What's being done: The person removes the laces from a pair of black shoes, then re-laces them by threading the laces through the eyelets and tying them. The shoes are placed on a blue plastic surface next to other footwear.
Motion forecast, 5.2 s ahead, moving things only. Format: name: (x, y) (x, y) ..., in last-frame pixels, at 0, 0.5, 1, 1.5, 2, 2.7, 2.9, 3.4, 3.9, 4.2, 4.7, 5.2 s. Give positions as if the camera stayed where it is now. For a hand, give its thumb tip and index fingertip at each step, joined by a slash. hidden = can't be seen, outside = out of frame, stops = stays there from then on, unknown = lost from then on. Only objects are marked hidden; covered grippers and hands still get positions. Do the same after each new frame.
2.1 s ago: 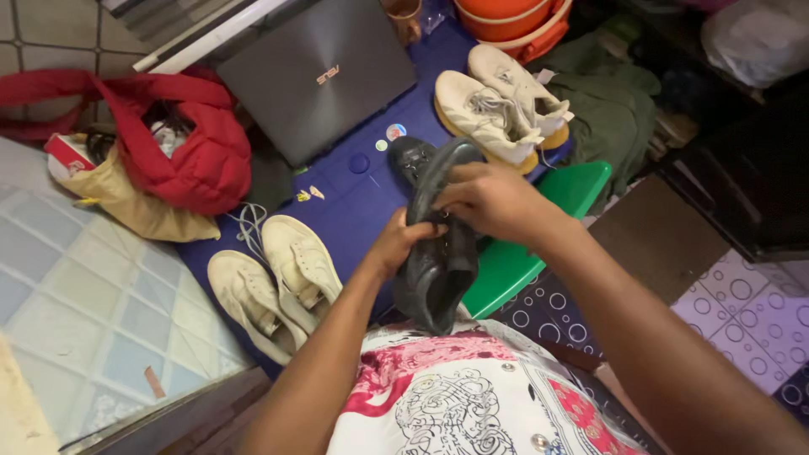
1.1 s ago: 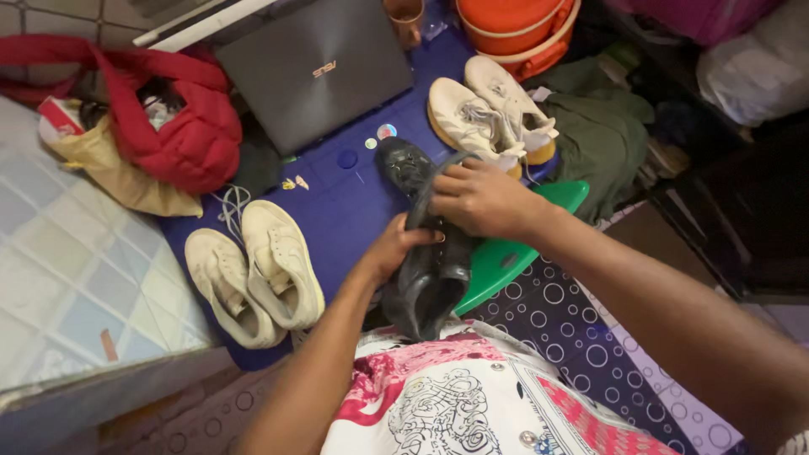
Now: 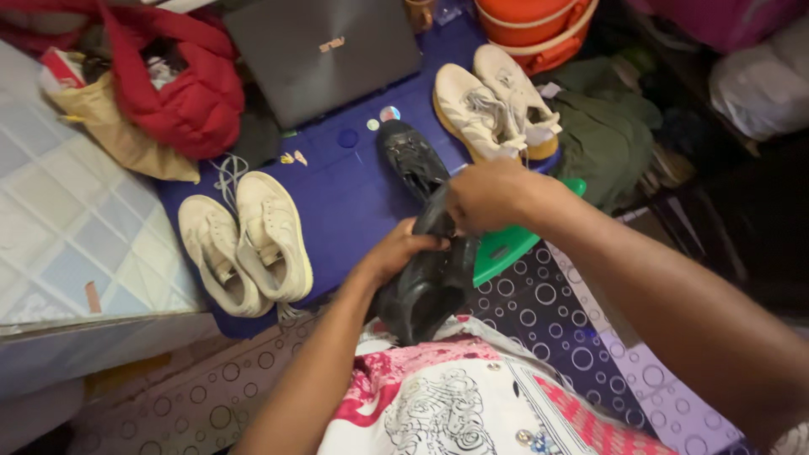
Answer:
black leather shoe: (431, 268) (432, 250) (450, 210) (464, 233) (478, 238) (487, 247) (484, 249) (460, 245) (448, 238) (446, 240) (464, 243) (466, 246)
black shoelace: (453, 225) (445, 188) (457, 165) (475, 187) (475, 199) (479, 208) (486, 211) (459, 205) (434, 188) (462, 190) (480, 199) (463, 189)
left hand: (442, 247)/(454, 235) (433, 237)/(441, 224) (437, 197)/(451, 189) (457, 213)/(450, 175) (447, 190)/(449, 185) (454, 198)/(454, 198) (463, 221)/(464, 205) (441, 218)/(441, 217) (399, 185)/(397, 168) (452, 205)/(460, 186) (467, 174)/(470, 185) (410, 96)/(434, 139)
right hand: (468, 234)/(465, 227) (464, 168)/(473, 149) (484, 206)/(437, 215) (494, 222)/(461, 221) (504, 227)/(469, 220) (510, 234)/(475, 232) (505, 234)/(474, 232) (478, 233)/(454, 233) (472, 221)/(432, 214) (464, 225)/(441, 223) (484, 243)/(456, 235) (488, 243)/(451, 230)

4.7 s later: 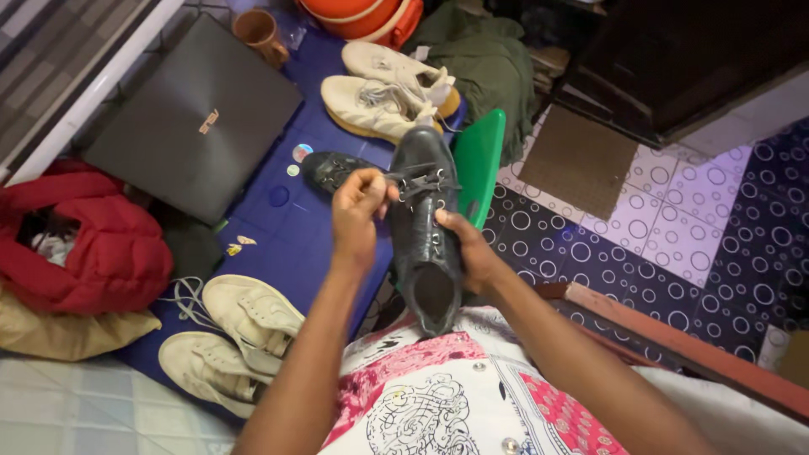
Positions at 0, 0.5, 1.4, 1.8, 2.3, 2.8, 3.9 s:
black leather shoe: (426, 227) (429, 229) (416, 227) (400, 238) (402, 265) (376, 276) (362, 287)
black shoelace: (412, 185) (390, 190) (373, 212) (362, 213) (373, 224) (359, 239) (360, 230)
left hand: (387, 172)/(395, 179) (288, 145)/(336, 165) (311, 227)/(308, 239) (377, 236)/(390, 227) (389, 241)/(391, 231) (365, 251)/(374, 249) (364, 260)/(371, 258)
right hand: (442, 217)/(415, 225) (444, 216)/(408, 224) (427, 210)/(404, 222) (401, 221)/(380, 234) (380, 214)/(362, 216) (370, 227)/(359, 227) (368, 222)/(368, 214)

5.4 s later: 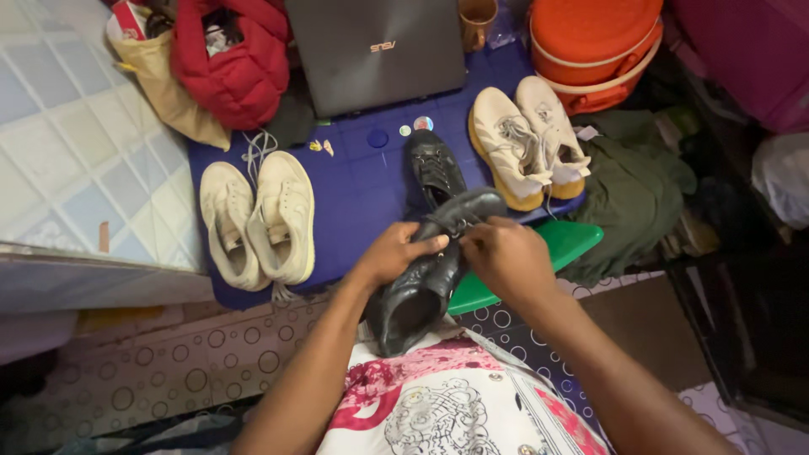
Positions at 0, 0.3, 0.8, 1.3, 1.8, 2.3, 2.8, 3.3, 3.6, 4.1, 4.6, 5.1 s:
black leather shoe: (431, 267) (434, 269) (421, 272) (411, 254) (400, 252) (398, 252) (406, 258) (415, 254) (420, 260) (420, 254) (416, 244) (411, 219)
black shoelace: (459, 231) (464, 229) (454, 237) (446, 221) (432, 222) (438, 230) (444, 227) (447, 216) (451, 222) (443, 208) (461, 229) (431, 184)
left hand: (442, 245)/(439, 249) (446, 244)/(439, 254) (435, 245)/(434, 252) (424, 228)/(421, 236) (414, 230)/(407, 238) (409, 229)/(408, 239) (420, 231)/(417, 239) (423, 224)/(423, 232) (426, 231)/(426, 239) (422, 225)/(427, 230) (410, 217)/(415, 219) (396, 191)/(408, 191)
right hand: (463, 243)/(467, 240) (465, 242)/(475, 234) (465, 256)/(466, 252) (444, 246)/(450, 239) (437, 236)/(441, 226) (450, 261)/(450, 260) (449, 241)/(448, 232) (446, 239)/(453, 228) (469, 264)/(473, 261) (450, 230)/(452, 216) (510, 254)/(513, 250) (452, 234)/(448, 237)

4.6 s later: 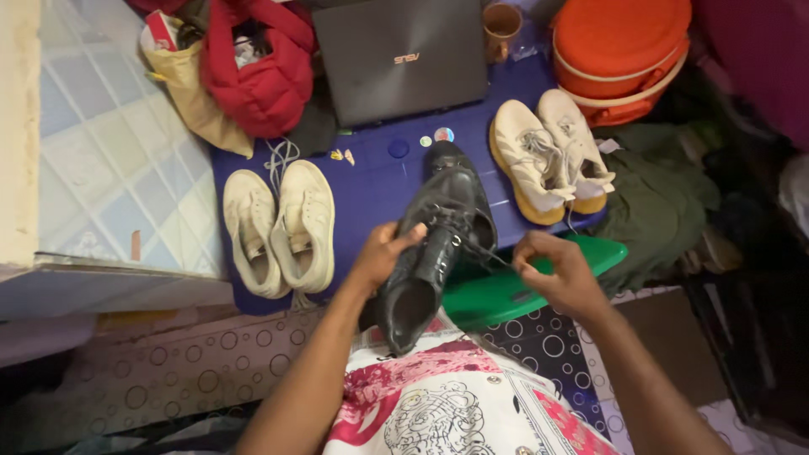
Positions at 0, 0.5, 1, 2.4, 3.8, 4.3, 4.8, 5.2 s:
black leather shoe: (427, 257) (422, 232) (427, 232) (431, 244) (439, 258) (426, 274) (421, 279) (420, 285)
black shoelace: (473, 244) (444, 199) (439, 181) (434, 193) (442, 210) (425, 206) (426, 216) (411, 236)
left hand: (422, 230)/(427, 232) (408, 205)/(421, 204) (420, 204)/(432, 204) (433, 210)/(424, 199) (431, 213)/(449, 207) (422, 190)/(424, 184) (439, 199)/(435, 195) (418, 235)/(408, 225)
right hand: (521, 271)/(524, 268) (463, 249)/(459, 251) (446, 218)/(419, 226) (438, 226)/(427, 220) (440, 244)/(432, 241) (424, 258)/(423, 253) (424, 265)/(424, 257) (413, 275)/(419, 266)

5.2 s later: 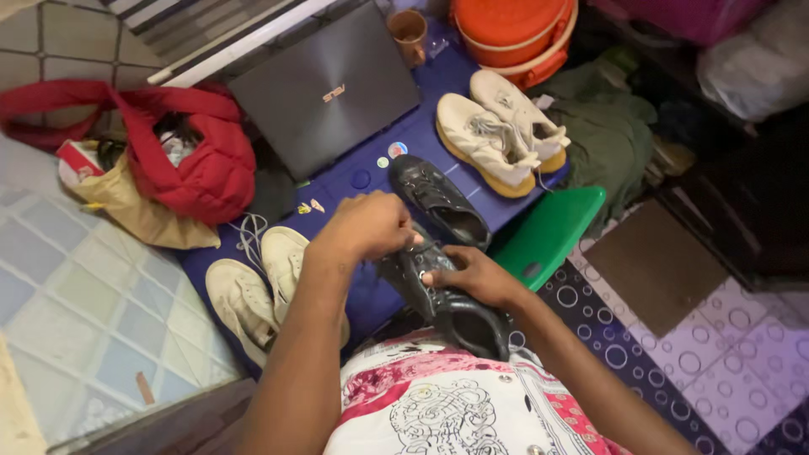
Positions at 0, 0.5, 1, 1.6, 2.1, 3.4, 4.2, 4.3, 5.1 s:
black leather shoe: (437, 286) (445, 286) (458, 286) (462, 286) (451, 256) (436, 265) (453, 254) (453, 254) (446, 281)
black shoelace: (410, 245) (399, 235) (408, 238) (415, 230) (415, 222) (409, 222) (433, 209) (432, 211) (447, 237)
left hand: (416, 241)/(403, 236) (397, 188)/(403, 221) (347, 167)/(378, 158) (399, 181)/(378, 163) (410, 241)/(407, 226) (401, 228)/(396, 222) (430, 218)/(425, 228) (427, 219)/(425, 226) (447, 268)/(436, 240)
right hand: (427, 280)/(428, 270) (444, 282)/(433, 270) (459, 284)/(445, 276) (462, 279)/(447, 271) (450, 249)/(439, 247) (431, 258)/(433, 252) (451, 252)/(450, 232) (455, 250)/(451, 233) (450, 237)/(438, 229)

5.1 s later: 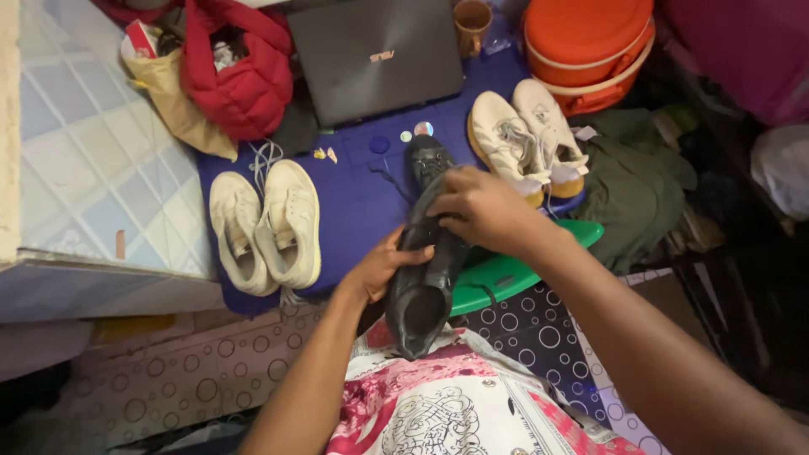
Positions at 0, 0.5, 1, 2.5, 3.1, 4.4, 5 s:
black leather shoe: (427, 265) (410, 272) (397, 272) (403, 263) (414, 267) (406, 250) (395, 259)
black shoelace: (442, 220) (444, 224) (434, 228) (439, 217) (445, 208) (435, 150) (412, 175)
left hand: (433, 252)/(434, 226) (423, 246)/(437, 234) (417, 253)/(436, 240) (416, 238)/(431, 222) (422, 245)/(437, 225) (403, 236)/(425, 203) (400, 240)/(422, 208)
right hand: (446, 222)/(437, 210) (450, 213)/(448, 209) (431, 229)/(432, 216) (451, 215)/(444, 210) (455, 217)/(436, 200) (472, 103)/(481, 84) (406, 181)/(407, 153)

